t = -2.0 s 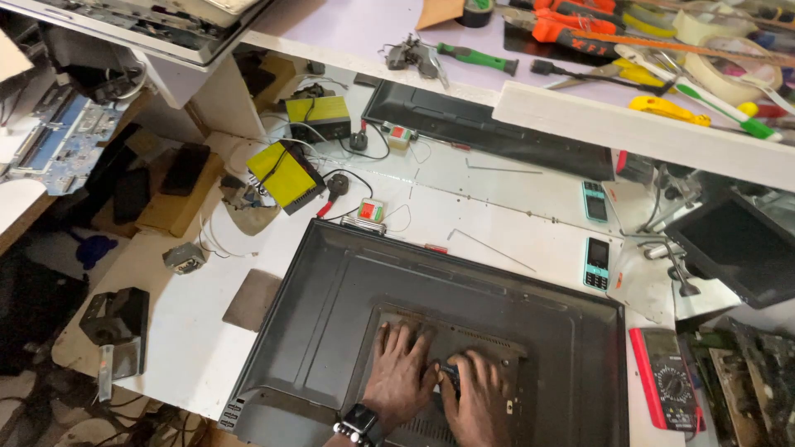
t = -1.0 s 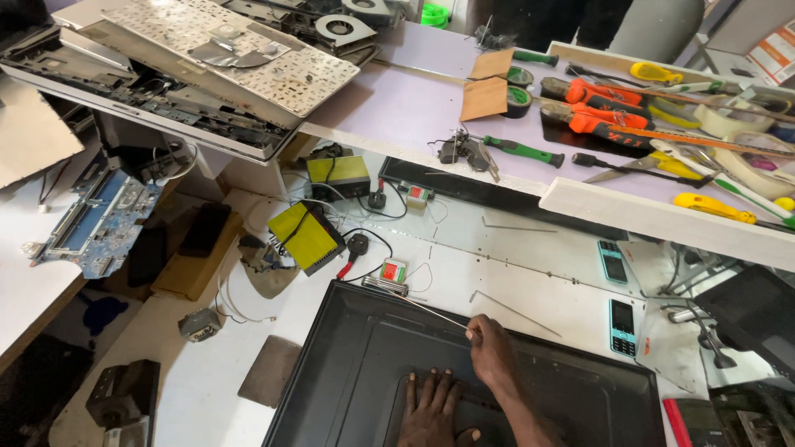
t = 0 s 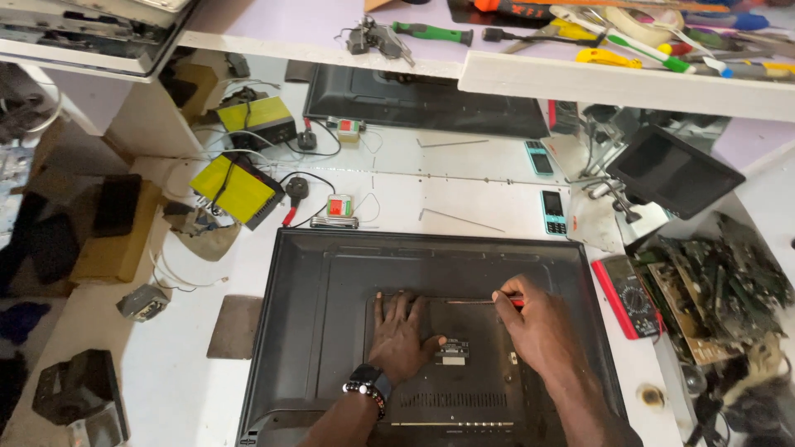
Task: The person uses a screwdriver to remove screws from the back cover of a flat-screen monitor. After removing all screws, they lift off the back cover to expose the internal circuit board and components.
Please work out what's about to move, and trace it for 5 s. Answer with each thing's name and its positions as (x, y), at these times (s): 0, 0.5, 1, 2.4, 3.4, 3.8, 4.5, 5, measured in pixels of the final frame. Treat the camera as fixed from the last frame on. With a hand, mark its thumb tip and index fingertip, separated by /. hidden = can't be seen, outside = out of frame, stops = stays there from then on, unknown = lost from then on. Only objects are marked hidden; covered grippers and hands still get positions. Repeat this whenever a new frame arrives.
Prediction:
red-handled screwdriver: (494, 302) (483, 288) (489, 290) (478, 278) (505, 271) (506, 285) (491, 276) (490, 283)
left hand: (448, 334)/(426, 298) (446, 339)/(432, 299) (447, 331)/(435, 298) (477, 282)/(482, 293) (459, 281)/(463, 292) (472, 290)/(481, 300) (446, 332)/(442, 301) (445, 333)/(443, 301)
right hand: (497, 297)/(499, 299) (499, 285)/(480, 289) (467, 276)/(482, 284) (487, 278)/(470, 275) (476, 274)/(476, 252) (494, 290)/(470, 270) (467, 289)/(462, 281) (475, 290)/(463, 288)

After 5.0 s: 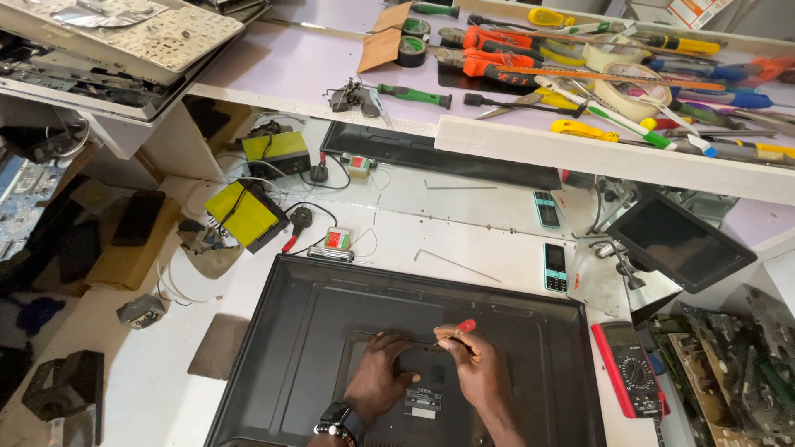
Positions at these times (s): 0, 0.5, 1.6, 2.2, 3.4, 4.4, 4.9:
red-handled screwdriver: (451, 335) (455, 336) (456, 365) (478, 349) (383, 406) (549, 393) (522, 413)
left hand: (416, 379)/(419, 345) (417, 376)/(417, 344) (421, 374)/(425, 346) (419, 369)/(421, 347) (306, 393)/(316, 389) (438, 376)/(444, 386) (425, 392)/(448, 386)
right hand: (447, 338)/(437, 334) (452, 338)/(442, 335) (447, 359)/(436, 356) (468, 351)/(458, 349) (369, 409)/(361, 410) (528, 394)/(522, 389) (507, 419)/(505, 425)

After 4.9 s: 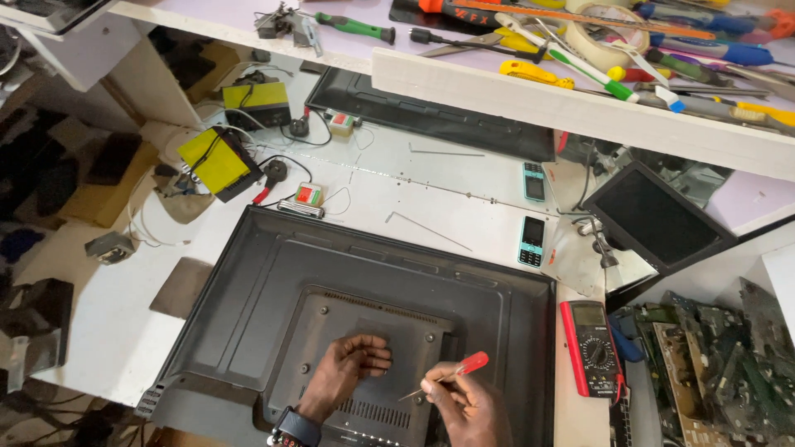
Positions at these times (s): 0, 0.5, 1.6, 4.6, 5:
red-handled screwdriver: (446, 377) (379, 403) (358, 438) (351, 418) hidden
left hand: (363, 350)/(387, 348) (355, 361)/(374, 352) (320, 341)/(338, 337) (345, 419)/(332, 428) (336, 419)/(304, 434)
right hand: (429, 381)/(427, 387) (364, 406)/(361, 413) (324, 443)/(330, 445) (320, 431)/(321, 420) (343, 391)/(373, 436)

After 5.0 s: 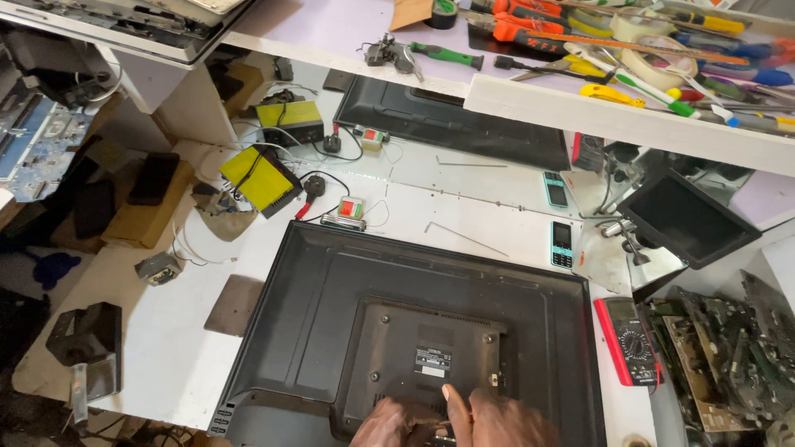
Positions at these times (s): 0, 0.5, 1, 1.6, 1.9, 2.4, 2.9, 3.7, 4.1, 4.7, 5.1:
red-handled screwdriver: hidden hidden hidden hidden outside outside (447, 444) (491, 430) (512, 413) (530, 405) (527, 392)
left hand: (439, 420)/(414, 436) outside outside/(458, 444) (435, 446)/outside (439, 436)/(441, 446) (417, 441)/outside (402, 442)/(417, 423) (425, 437)/(426, 420) (422, 426)/(424, 414) (426, 420)/(415, 415) (383, 394)/(383, 408)
right hand: (442, 393)/(478, 433) outside/(444, 440) outside/(455, 439) outside outside/(436, 445) outside/(430, 420) (448, 445)/(431, 434) (482, 423)/(460, 427) (492, 410)/(480, 413) (508, 402)/(495, 403) (506, 392)/(493, 392)

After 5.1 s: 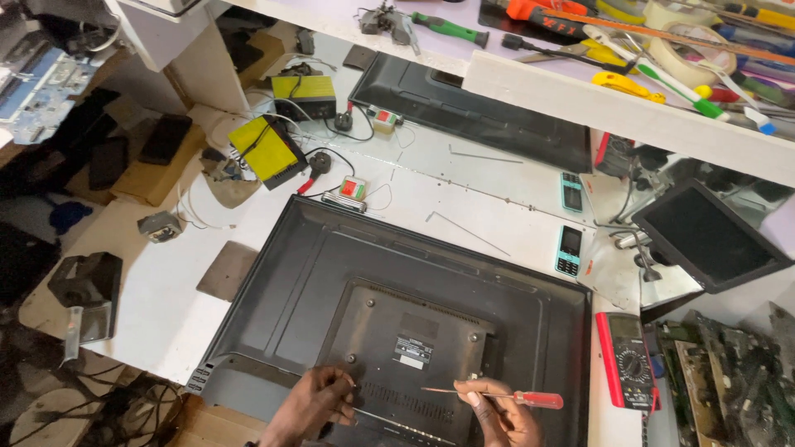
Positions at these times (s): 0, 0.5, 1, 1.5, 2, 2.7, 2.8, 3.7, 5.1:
red-handled screwdriver: (494, 395) (413, 366) (267, 351) (223, 355) (201, 357) hidden hidden hidden hidden
left hand: (352, 376)/(351, 389) (183, 288)/(190, 297) (181, 285)/(189, 289) (172, 292)/(179, 292) (193, 353)/(210, 364) (170, 355)/(188, 362) (165, 364)/(182, 364) (145, 378)/(186, 360) (150, 373)/(184, 358)
right hand: (472, 392)/(461, 389) (391, 362)/(383, 359) (241, 351)/(240, 349) (204, 353)/(200, 353) (171, 367)/(194, 341) (182, 363)/(194, 352) (184, 371)/(188, 355) (163, 373)/(180, 347) (185, 378)/(175, 361)

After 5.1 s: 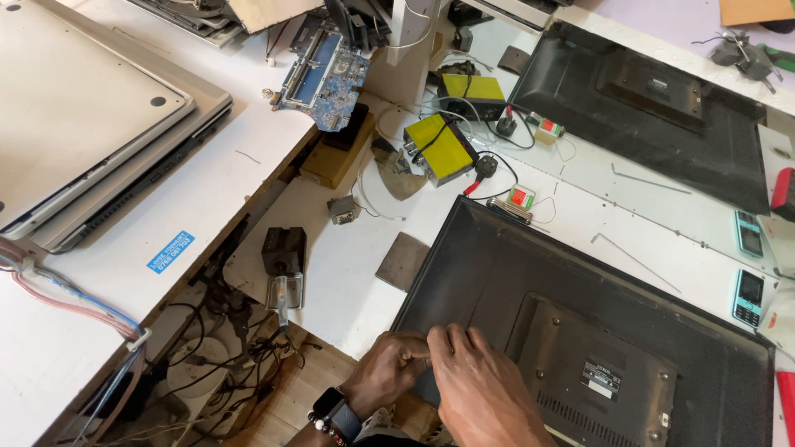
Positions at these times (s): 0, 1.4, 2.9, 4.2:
left hand: (420, 362)/(456, 355) (419, 363)/(453, 358) (428, 360)/(427, 361) (437, 355)/(414, 373)
right hand: (453, 374)/(440, 355) (430, 403)/(427, 343) (448, 375)/(438, 358) (426, 363)/(420, 357)

